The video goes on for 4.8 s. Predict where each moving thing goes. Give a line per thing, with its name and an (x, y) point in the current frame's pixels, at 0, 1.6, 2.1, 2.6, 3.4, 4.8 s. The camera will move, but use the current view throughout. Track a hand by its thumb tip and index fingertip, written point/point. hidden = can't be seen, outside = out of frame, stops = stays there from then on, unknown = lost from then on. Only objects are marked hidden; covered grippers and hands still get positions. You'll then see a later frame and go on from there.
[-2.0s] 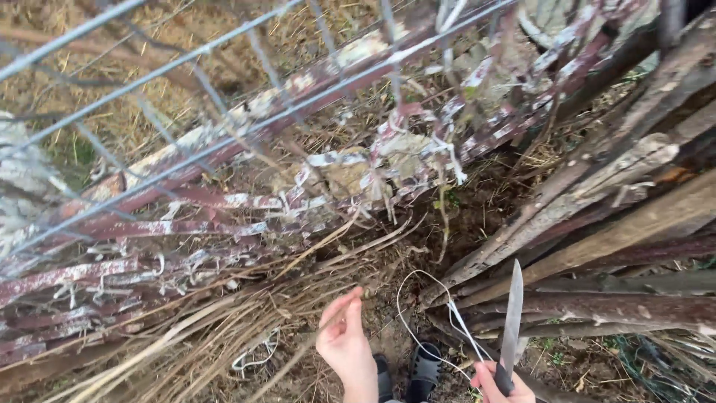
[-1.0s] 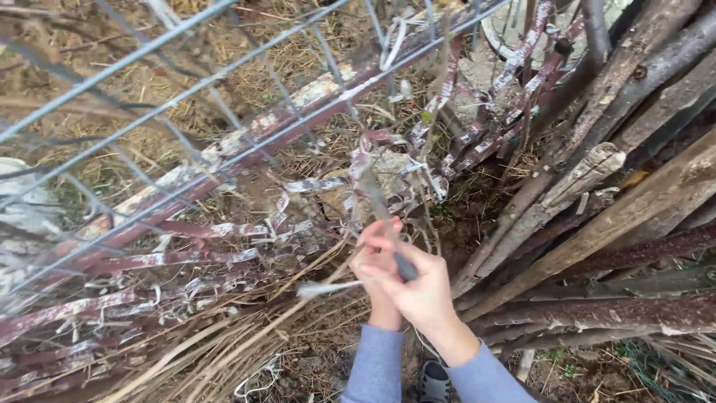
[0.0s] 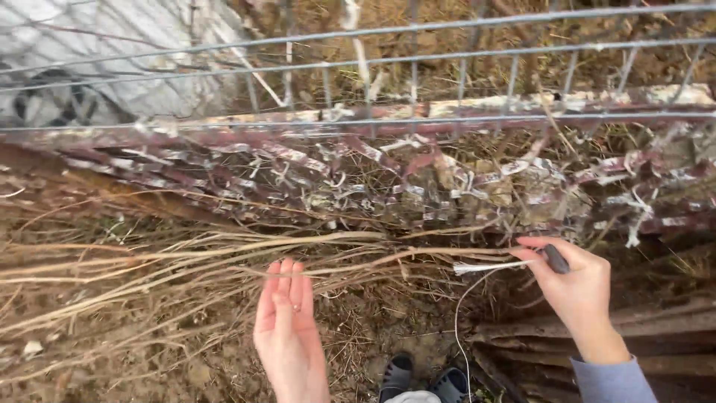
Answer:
kitchen knife with black handle: (546, 256) outside outside outside outside outside
length of white string: (459, 313) (657, 303) (685, 266) (690, 248) (667, 258) (681, 174)
long thin brown vine branch: (386, 259) outside (609, 35) (644, 17) (620, 39) (624, 43)
right hand: (520, 252)/(520, 244) outside (687, 142)/(699, 145) (684, 142)/(686, 143) (710, 242)/(694, 249) (693, 191)/(691, 183)

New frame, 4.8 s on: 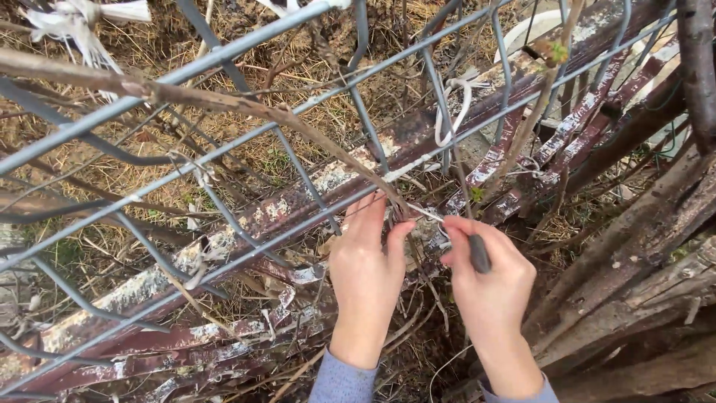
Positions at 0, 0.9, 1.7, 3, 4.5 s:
kitchen knife with black handle: (469, 213) (437, 170) (471, 222) (442, 224) (558, 324)
length of white string: (434, 217) (414, 225) (434, 260) (433, 264) (438, 292)
long thin brown vine branch: (280, 116) (284, 122) (281, 135) stops
left hand: (413, 219)/(384, 197) (419, 225)/(397, 229) (422, 229)/(432, 252) (430, 239)/(435, 243) (414, 235)/(436, 248)
right hand: (456, 230)/(448, 222) (428, 219)/(424, 206) (443, 275)/(437, 271) (442, 266)/(445, 265) (471, 319)/(476, 315)

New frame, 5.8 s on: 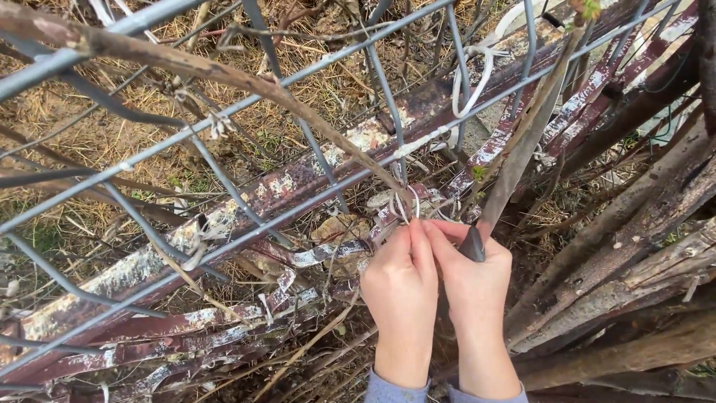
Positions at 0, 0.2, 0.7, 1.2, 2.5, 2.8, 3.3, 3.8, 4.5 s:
kitchen knife with black handle: (509, 174) (515, 164) (526, 150) (524, 155) (590, 198) (598, 231) (572, 253) (510, 210) (515, 187)
length of white string: (413, 213) (413, 212) (408, 220) (407, 219) (414, 203) (419, 205) (432, 230) (424, 221) (422, 226)
left hand: (413, 226)/(420, 247) (412, 227)/(425, 247) (414, 233)/(428, 254) (411, 232)/(424, 245) (385, 217)/(390, 219) (391, 232)/(410, 243) (433, 230)/(454, 238) (440, 231)/(452, 231) (403, 230)/(423, 244)
right hand: (424, 228)/(427, 222) (424, 223)/(426, 216) (420, 216)/(427, 202) (421, 214)/(425, 209) (491, 185)/(487, 184) (490, 221)/(484, 225) (460, 264)/(454, 256) (453, 258)/(453, 242) (451, 255)/(451, 253)

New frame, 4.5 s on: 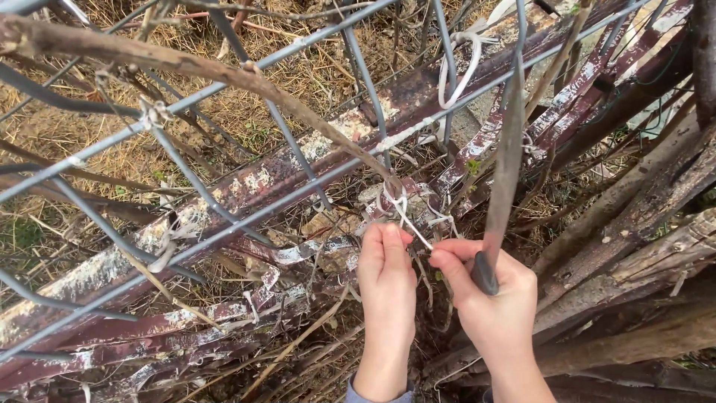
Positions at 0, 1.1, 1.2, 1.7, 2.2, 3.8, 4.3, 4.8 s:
kitchen knife with black handle: (502, 185) (502, 150) (501, 149) (502, 145) (499, 149) hidden hidden hidden
length of white string: (408, 224) (406, 214) (403, 209) (402, 216) (402, 217) (480, 318) (525, 292) (452, 268)
left hand: (389, 229)/(409, 242) (402, 217)/(404, 244) (402, 219)/(406, 245) (392, 229)/(398, 224) (398, 228)/(396, 221) (414, 229)/(413, 215) (413, 224)/(411, 212) (416, 223)/(414, 210)
right hand: (437, 254)/(438, 252) (415, 228)/(418, 225) (419, 226)/(422, 223) (411, 218)/(425, 216) (410, 216)/(422, 219) unknown

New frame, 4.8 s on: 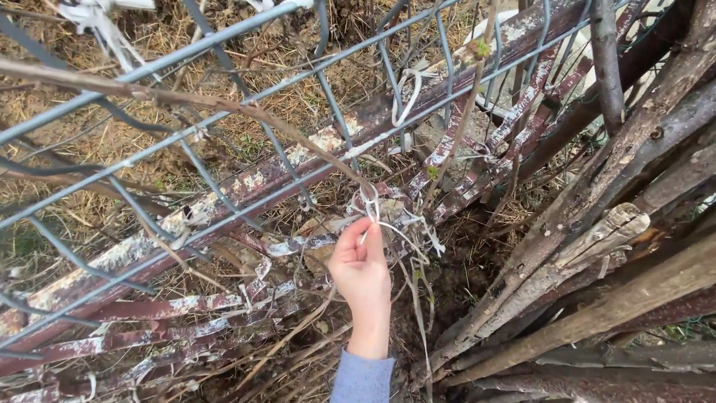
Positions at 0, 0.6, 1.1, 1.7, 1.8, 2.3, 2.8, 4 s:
kitchen knife with black handle: hidden (406, 219) (390, 233) (432, 279) (422, 302) (470, 321) (428, 288) (436, 286)
length of white string: (412, 263) (373, 228) (368, 208) (389, 241) (395, 252) (362, 220) (365, 217) (363, 230)
left hand: (381, 226)/(379, 215) (373, 236)/(373, 226) (347, 236)/(356, 222) (353, 267)/(402, 254) (375, 246)/(398, 237) (357, 231)/(358, 227) (360, 224)/(365, 212) (357, 244)/(366, 243)
right hand: (488, 386)/(486, 376) (381, 239)/(382, 231) (402, 202)/(400, 204) (405, 292)/(403, 290) (405, 316)/(403, 320) (448, 366)/(460, 335) (448, 329)/(439, 311) (459, 324)/(464, 323)

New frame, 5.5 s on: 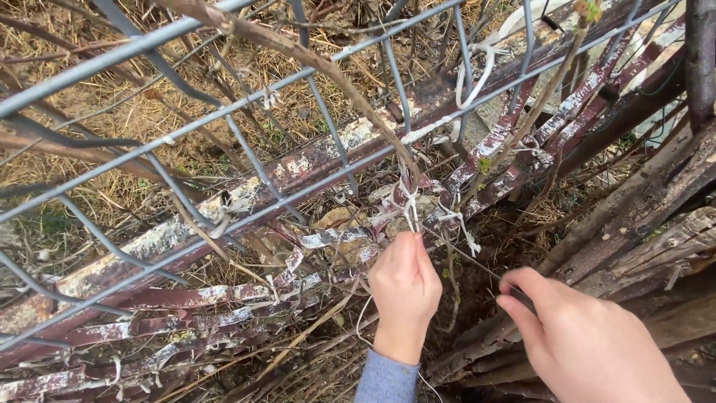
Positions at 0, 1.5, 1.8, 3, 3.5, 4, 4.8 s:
kitchen knife with black handle: (487, 272) (531, 311) (586, 340) hidden hidden outside hidden
length of white string: (414, 226) (427, 240) (416, 308) hidden outside outside hidden
long thin brown vine branch: (313, 59) (313, 59) (313, 59) (313, 59) (41, 22) outside outside
left hand: (413, 241)/(423, 259) (428, 259)/(437, 260) (419, 326)/(434, 313) unknown
right hand: (505, 308)/(511, 292) (557, 354)/(564, 348) outside/(614, 389) unknown

